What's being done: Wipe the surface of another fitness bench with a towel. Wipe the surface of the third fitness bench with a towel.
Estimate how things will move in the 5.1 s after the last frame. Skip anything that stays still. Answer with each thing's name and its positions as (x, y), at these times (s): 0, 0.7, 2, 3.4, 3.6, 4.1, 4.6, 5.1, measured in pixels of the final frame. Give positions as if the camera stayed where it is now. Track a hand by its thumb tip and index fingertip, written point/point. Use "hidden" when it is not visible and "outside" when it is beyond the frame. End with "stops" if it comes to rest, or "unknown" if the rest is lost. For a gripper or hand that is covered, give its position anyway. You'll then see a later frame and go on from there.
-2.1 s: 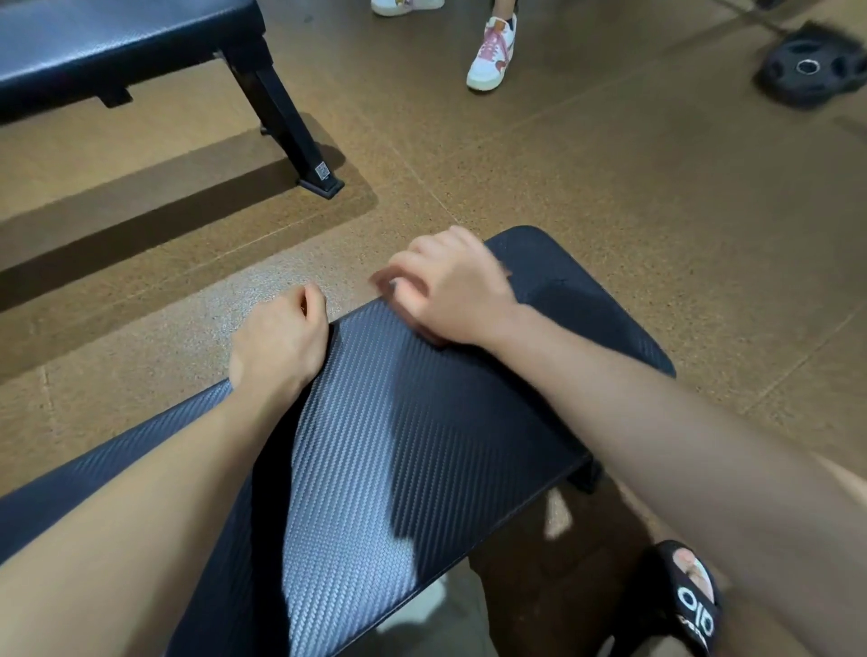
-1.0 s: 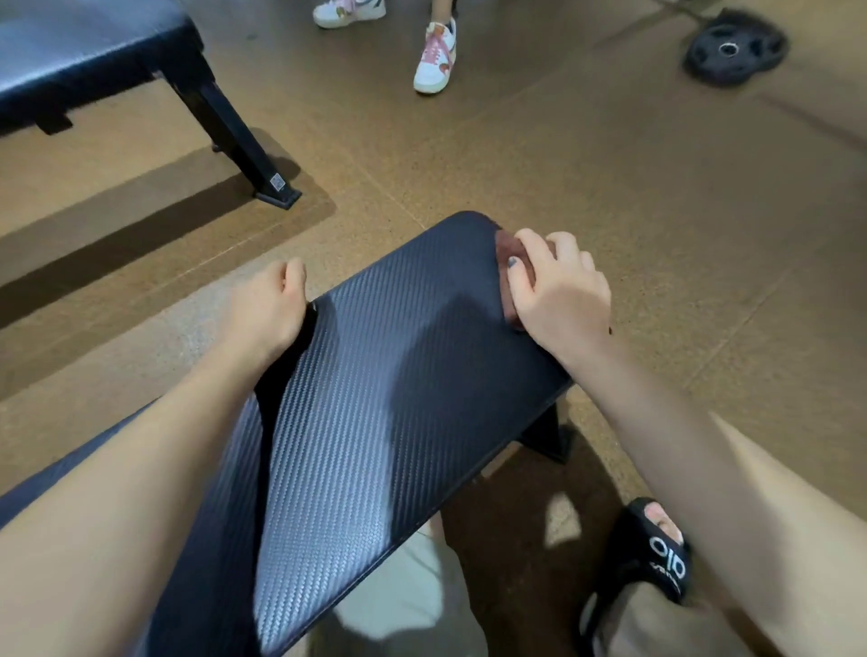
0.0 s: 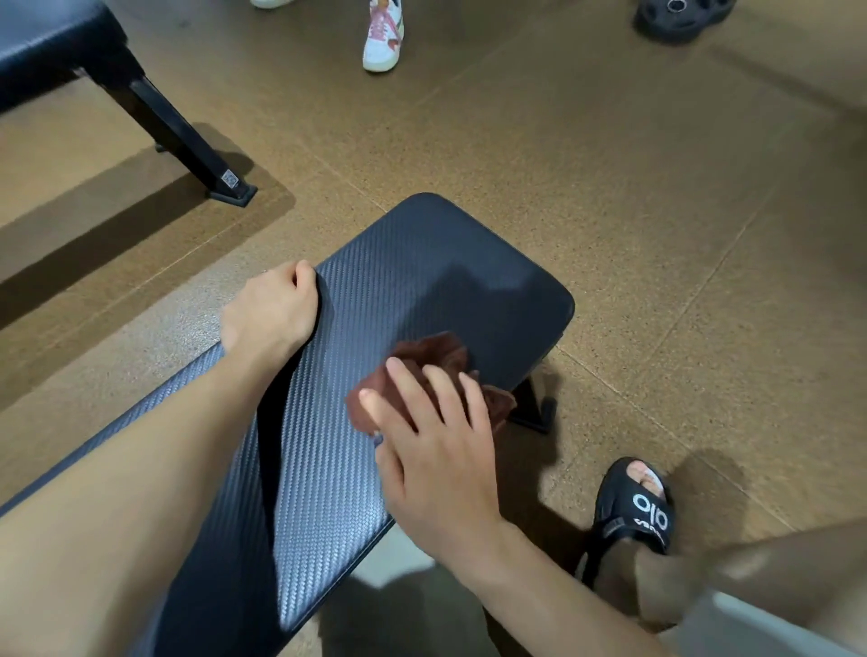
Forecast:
brown towel: (428, 375) (437, 349) (265, 319) (274, 385) (396, 287) outside hidden hidden
left hand: (300, 261)/(304, 292) (296, 259)/(301, 290) (178, 305)/(210, 335) (176, 333)/(132, 360) (262, 277)/(226, 308) outside unknown
right hand: (386, 435)/(376, 396) (443, 368)/(425, 338) (286, 327)/(265, 308) (273, 440)/(240, 424) (407, 315)/(380, 298) outside unknown

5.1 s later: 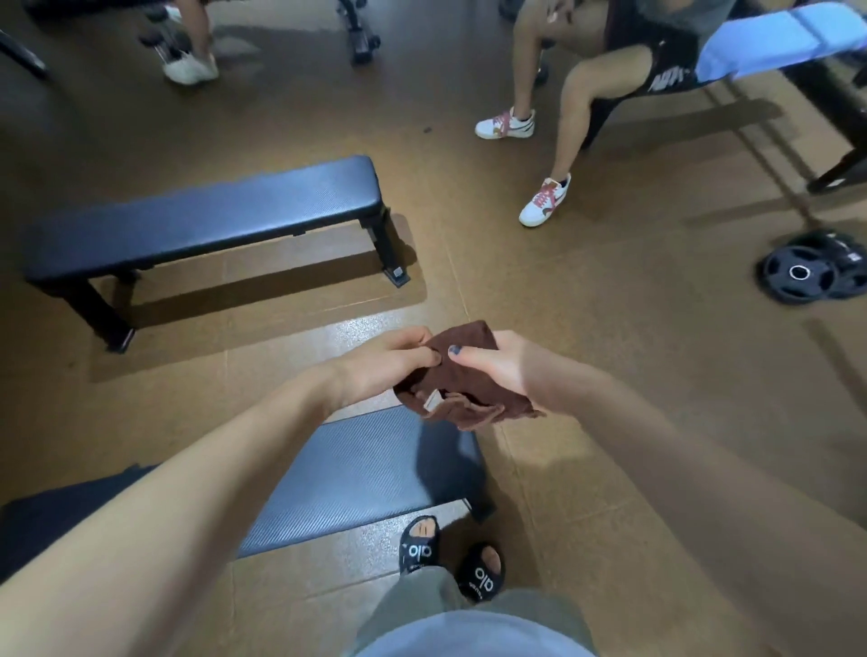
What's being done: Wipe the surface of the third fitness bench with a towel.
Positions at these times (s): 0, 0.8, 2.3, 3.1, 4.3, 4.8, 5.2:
brown towel: (461, 379) (557, 168) (356, 98) (351, 181) (360, 170) (350, 160) (364, 181)
left hand: (439, 362)/(436, 365) (546, 154)/(544, 172) (330, 132)/(315, 132) (318, 195)/(313, 192) stops
right hand: (446, 346)/(445, 356) (589, 129)/(580, 116) (372, 107)/(351, 95) (342, 198)/(335, 185) (351, 180)/(349, 170) (344, 160)/(341, 154) (361, 188)/(359, 176)

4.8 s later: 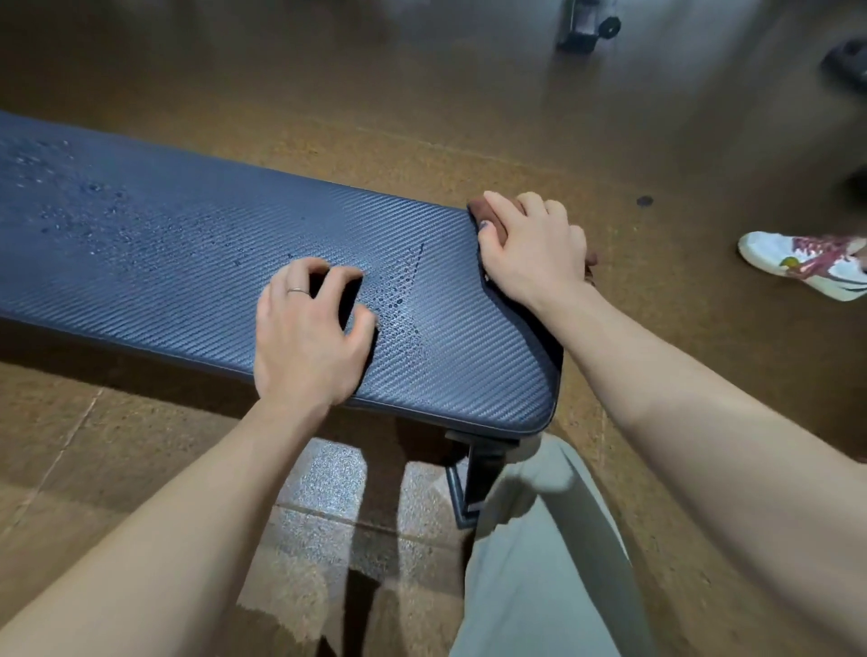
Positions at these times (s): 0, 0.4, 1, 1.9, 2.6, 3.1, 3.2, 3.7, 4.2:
brown towel: (508, 228) (524, 324) (542, 360) (428, 237) (511, 226) (496, 223) (536, 234) (546, 286) (442, 378)
left hand: (357, 303)/(352, 279) (357, 301)/(351, 279) (358, 302)/(351, 282) (352, 303)/(336, 278) (350, 304)/(337, 279) (346, 303)/(336, 278) (347, 304)/(336, 279) (348, 304)/(338, 281) (247, 270)/(247, 258)
right hand: (491, 225)/(490, 201) (503, 343)/(516, 296) (520, 377)/(541, 330) (369, 261)/(358, 236) (476, 224)/(470, 199) (493, 211)/(476, 196) (538, 228)/(529, 202) (535, 303)/(545, 265) (368, 391)/(376, 338)

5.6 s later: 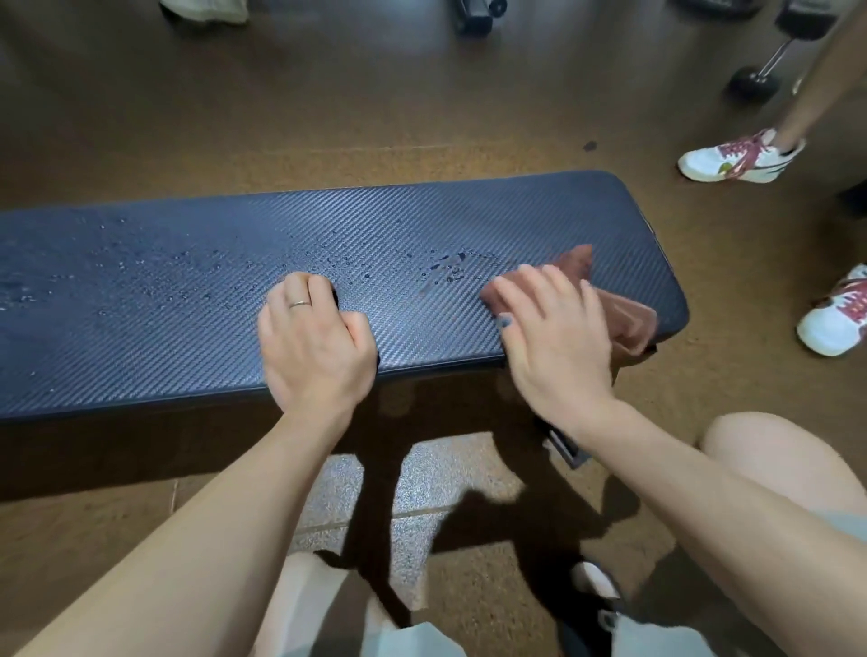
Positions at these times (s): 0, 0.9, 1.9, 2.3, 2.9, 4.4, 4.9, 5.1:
brown towel: (576, 305) (415, 219) (497, 186) (367, 193) (370, 226) (353, 339) (328, 271) (333, 292)
left hand: (338, 312)/(324, 305) (335, 320)/(322, 301) (335, 316)/(324, 299) (335, 318)/(322, 303) (203, 303)/(208, 299) (187, 296)/(207, 304) (203, 299)/(217, 306) (200, 301)/(213, 309)
right hand: (507, 314)/(500, 279) (362, 249)/(341, 223) (469, 175)/(457, 171) (313, 211)/(309, 191) (316, 251)/(308, 211) (372, 387)/(300, 374) (263, 289)/(258, 251) (294, 332)/(277, 291)

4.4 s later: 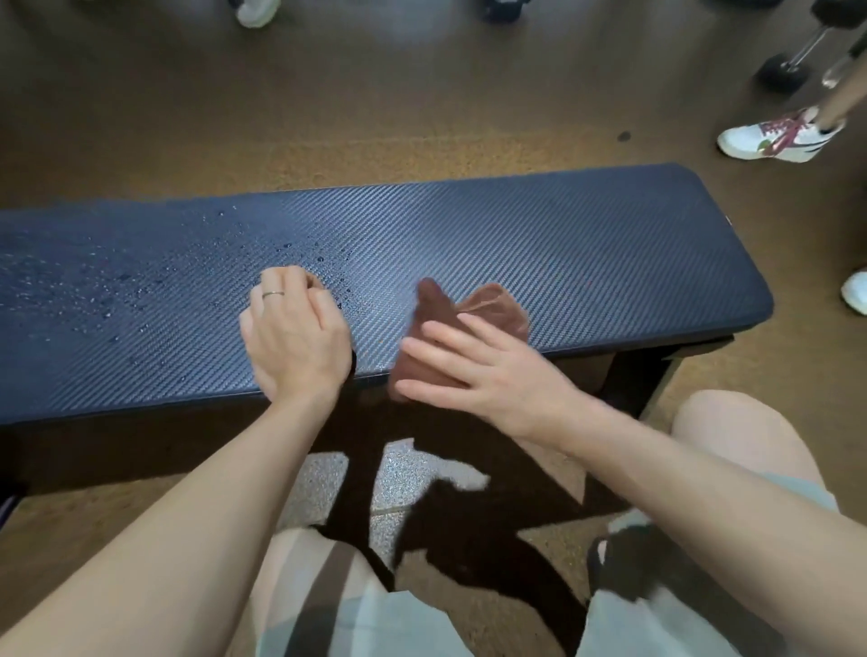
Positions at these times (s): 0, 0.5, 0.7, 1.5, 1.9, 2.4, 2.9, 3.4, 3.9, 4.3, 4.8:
brown towel: (458, 332) (431, 266) (442, 286) (476, 193) (389, 193) (437, 195) (411, 279) (354, 339) (321, 352) (338, 305) (407, 213)
left hand: (308, 291)/(316, 298) (320, 293)/(325, 300) (316, 296)/(323, 303) (314, 295)/(308, 299) (315, 292)/(311, 298) (187, 294)/(186, 305) (174, 303)/(187, 310) (166, 306)/(185, 313) (166, 307)/(183, 314) (171, 304)/(187, 312) (155, 303)/(175, 305)
right hand: (473, 378)/(412, 365) (374, 284)/(361, 247) (409, 326)/(386, 286) (462, 187)/(445, 185) (341, 212)/(344, 200) (380, 195)/(389, 183) (376, 301)/(378, 262) (318, 383)/(319, 335) (271, 389)/(273, 344) (270, 311)/(280, 272) (376, 188)/(378, 188)

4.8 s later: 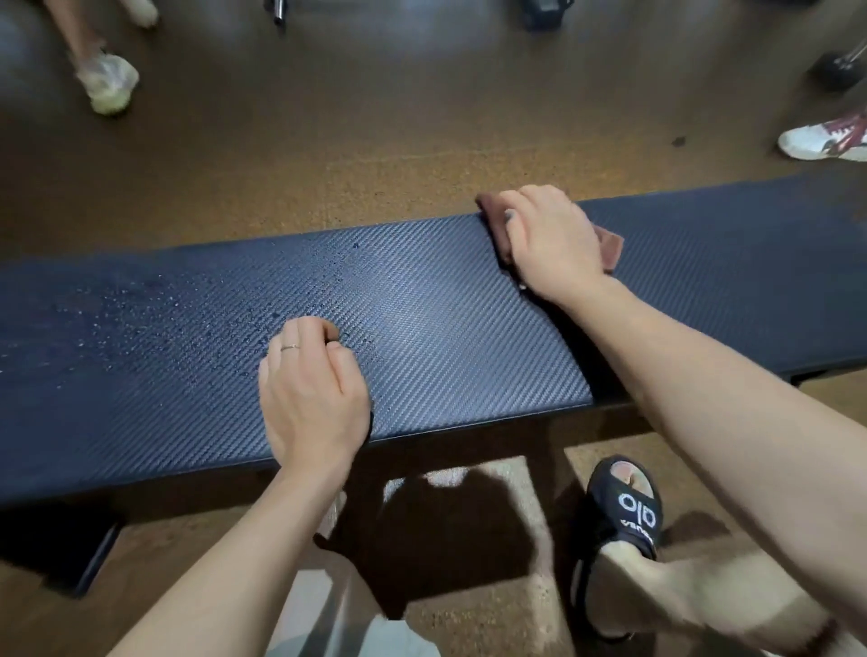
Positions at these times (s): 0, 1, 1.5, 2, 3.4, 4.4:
brown towel: (542, 238) (430, 240) (288, 241) (409, 246) (314, 395) (316, 403)
left hand: (328, 344)/(335, 343) (202, 367)/(209, 352) (202, 370)/(207, 352) (197, 369)/(208, 354) (189, 365)/(207, 351) (77, 395)/(96, 382)
right hand: (515, 215)/(505, 212) (386, 229)/(387, 219) (236, 223)/(254, 237) (344, 266)/(342, 246) (326, 459)/(280, 465) (329, 460)/(272, 453)

